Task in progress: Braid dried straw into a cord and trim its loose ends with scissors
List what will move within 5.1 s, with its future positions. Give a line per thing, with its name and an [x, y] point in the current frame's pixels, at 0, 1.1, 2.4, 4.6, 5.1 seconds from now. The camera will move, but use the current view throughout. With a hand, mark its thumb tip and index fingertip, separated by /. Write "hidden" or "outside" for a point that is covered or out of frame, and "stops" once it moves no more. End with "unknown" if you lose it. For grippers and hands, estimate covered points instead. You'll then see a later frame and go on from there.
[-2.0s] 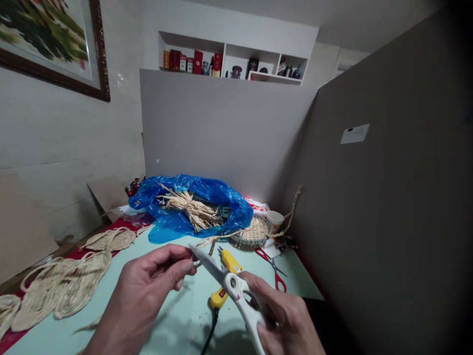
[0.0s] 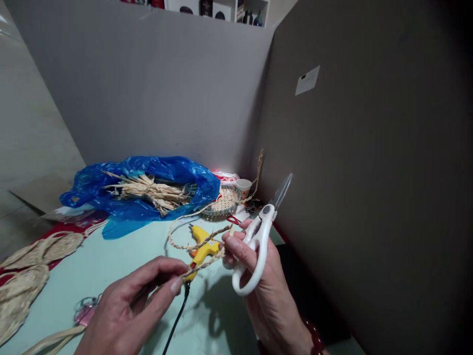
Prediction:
white-handled scissors: [265, 219] [272, 218] [225, 223] [249, 216] [248, 218]
braided straw cord: [203, 264] [201, 259] [144, 244] [203, 272] [199, 271]
left hand: [184, 277]/[184, 271] [183, 282]/[195, 277] [131, 246]/[130, 243] unknown
right hand: [233, 236]/[245, 226] [229, 234]/[247, 219] [224, 259]/[222, 232] [215, 248]/[230, 230] [205, 260]/[224, 234]

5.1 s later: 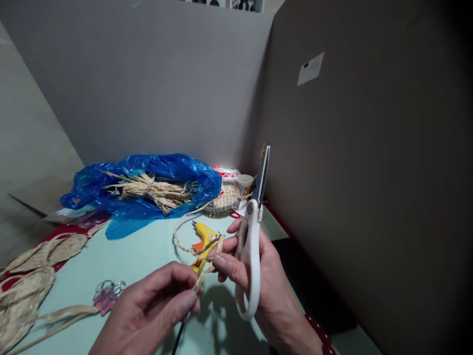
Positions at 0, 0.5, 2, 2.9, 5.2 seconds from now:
white-handled scissors: [253, 214] [240, 218] [203, 260] [205, 260] [253, 212]
braided straw cord: [206, 268] [206, 267] [143, 238] [147, 235] hidden
right hand: [212, 257]/[230, 231] [203, 265]/[219, 236] [236, 271]/[208, 242] [232, 274]/[207, 249] [223, 239]/[233, 222]

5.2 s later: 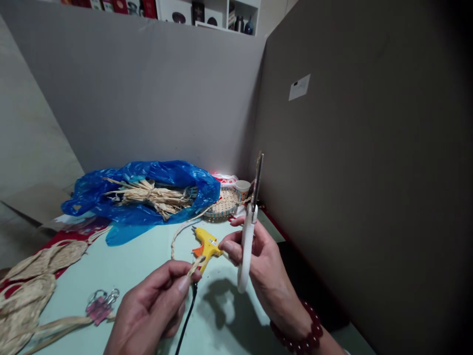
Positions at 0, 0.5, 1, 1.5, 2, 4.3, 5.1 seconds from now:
white-handled scissors: [251, 216] [208, 258] [205, 261] [208, 260] [208, 262] [217, 248] [219, 240]
braided straw cord: hidden [141, 243] [150, 243] [151, 239] [152, 246] [187, 268] [177, 262]
right hand: [224, 242]/[233, 226] [205, 294]/[203, 261] [224, 280]/[204, 254] [226, 266]/[208, 249] [231, 276]/[206, 247] [207, 270]/[217, 252] [213, 268]/[213, 251]

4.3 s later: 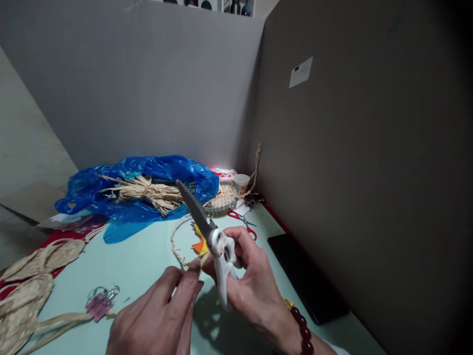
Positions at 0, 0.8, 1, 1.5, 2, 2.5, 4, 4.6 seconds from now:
white-handled scissors: [217, 244] [219, 235] [204, 256] [202, 260] [205, 257] [220, 231] [195, 236] [188, 259]
braided straw cord: [186, 265] [176, 260] [151, 248] [137, 243] [141, 240] [166, 249] [154, 262] [119, 254]
left hand: [189, 290]/[203, 269] [173, 255]/[175, 269] [146, 249]/[146, 258] [132, 251]/[135, 249] [138, 250]/[137, 250] [148, 255]/[152, 260] [157, 272]/[163, 275] [110, 274]/[115, 258]
right hand: [207, 266]/[217, 248] [214, 264]/[213, 247] [220, 283]/[205, 261] [236, 275]/[208, 244] [242, 267]/[213, 238] [201, 247]/[205, 242] [197, 262]/[194, 239] [224, 261]/[186, 241]

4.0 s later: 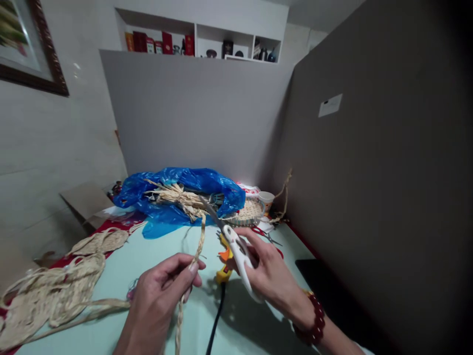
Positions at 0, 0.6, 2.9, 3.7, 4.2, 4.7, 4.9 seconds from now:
white-handled scissors: [231, 238] [225, 257] [239, 237] [257, 226] [237, 246] [231, 253] [228, 257]
braided straw cord: [198, 252] [176, 238] [220, 259] [228, 266] [211, 265] [201, 271] [201, 271]
left hand: [203, 261]/[203, 267] [171, 253]/[172, 241] unknown
right hand: [232, 262]/[229, 241] [256, 266]/[226, 238] [219, 281]/[227, 247] [231, 261]/[240, 236] [212, 289]/[228, 251] [205, 311]/[220, 261] [201, 316]/[219, 265]

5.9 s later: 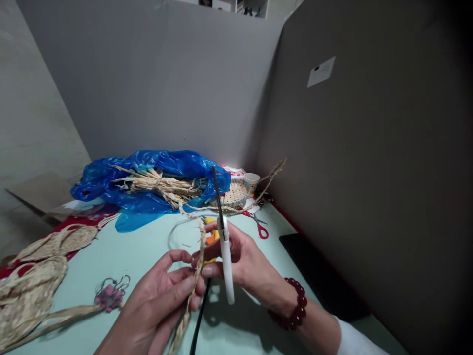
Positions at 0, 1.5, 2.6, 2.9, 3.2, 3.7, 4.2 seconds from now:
white-handled scissors: [222, 230] [233, 213] [214, 250] [216, 247] [232, 221] [235, 212] [239, 209]
braided straw cord: [200, 261] [203, 257] [161, 237] [163, 235] [177, 244] [206, 265] [211, 267]
right hand: [201, 282]/[206, 235] [216, 235]/[220, 224] [238, 257]/[213, 231] [242, 252]/[213, 226] [210, 245]/[217, 228] [209, 252]/[218, 228] [214, 245]/[224, 225]

